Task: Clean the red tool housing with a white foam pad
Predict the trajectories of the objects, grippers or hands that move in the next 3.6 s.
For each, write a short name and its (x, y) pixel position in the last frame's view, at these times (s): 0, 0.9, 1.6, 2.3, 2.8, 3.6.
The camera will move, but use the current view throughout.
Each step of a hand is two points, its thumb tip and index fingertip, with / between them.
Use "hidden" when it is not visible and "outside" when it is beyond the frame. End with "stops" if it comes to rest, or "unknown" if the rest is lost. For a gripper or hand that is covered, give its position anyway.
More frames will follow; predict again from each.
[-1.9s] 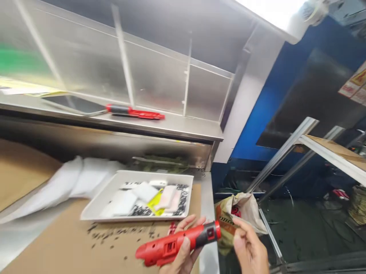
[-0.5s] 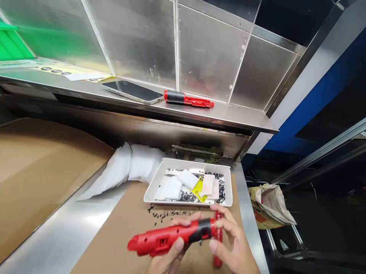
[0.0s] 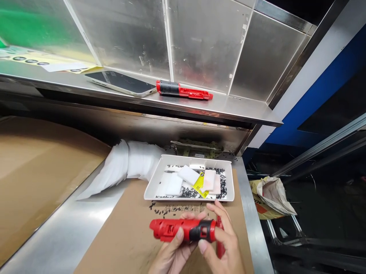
red tool housing with black grip: (184, 230) (182, 229) (192, 231) (184, 231) (191, 234) (173, 213)
left hand: (179, 226)/(185, 218) (183, 229)/(188, 223) (185, 225)/(193, 222) (185, 232)/(189, 226) (184, 228)/(193, 225) (184, 223)/(182, 206)
right hand: (202, 241)/(196, 233) (206, 247)/(198, 229) (207, 257)/(205, 251) (212, 247)/(202, 226) (208, 253)/(205, 250) (221, 224)/(218, 218)

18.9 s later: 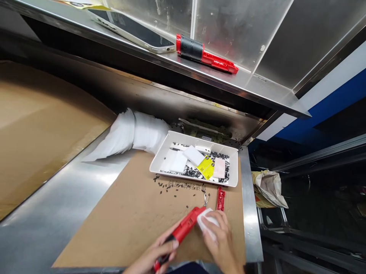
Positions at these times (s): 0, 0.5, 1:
red tool housing with black grip: (178, 235) (169, 219) (168, 216)
white foam pad: (207, 222) (193, 209) (191, 203)
left hand: (178, 233)/(183, 218) (172, 217)/(178, 208) (171, 214)/(178, 207)
right hand: (208, 229)/(199, 221) (194, 216)/(186, 209) (190, 208)/(183, 200)

